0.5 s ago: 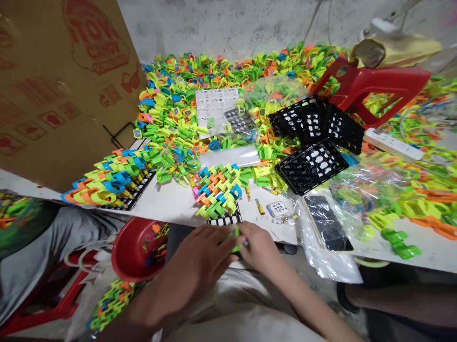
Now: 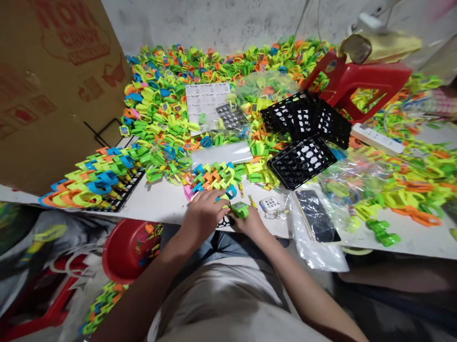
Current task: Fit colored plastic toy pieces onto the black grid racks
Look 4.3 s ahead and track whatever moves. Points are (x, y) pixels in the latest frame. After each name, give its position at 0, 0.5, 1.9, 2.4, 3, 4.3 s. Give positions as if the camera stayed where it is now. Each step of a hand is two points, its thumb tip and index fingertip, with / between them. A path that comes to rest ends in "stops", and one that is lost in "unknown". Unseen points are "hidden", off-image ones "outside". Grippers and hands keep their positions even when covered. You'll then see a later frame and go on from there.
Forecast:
green plastic toy watch: (241, 210) (228, 209) hidden hidden hidden hidden
left hand: (227, 208)/(228, 205) (232, 212)/(234, 190) (185, 192)/(188, 176) (226, 205)/(233, 188) (156, 177)/(151, 167) (198, 243)/(194, 228)
right hand: (230, 212)/(228, 213) (232, 216)/(230, 216) (233, 181)/(229, 175) (230, 204)/(226, 204) (228, 203)/(221, 199) (208, 234)/(203, 229)

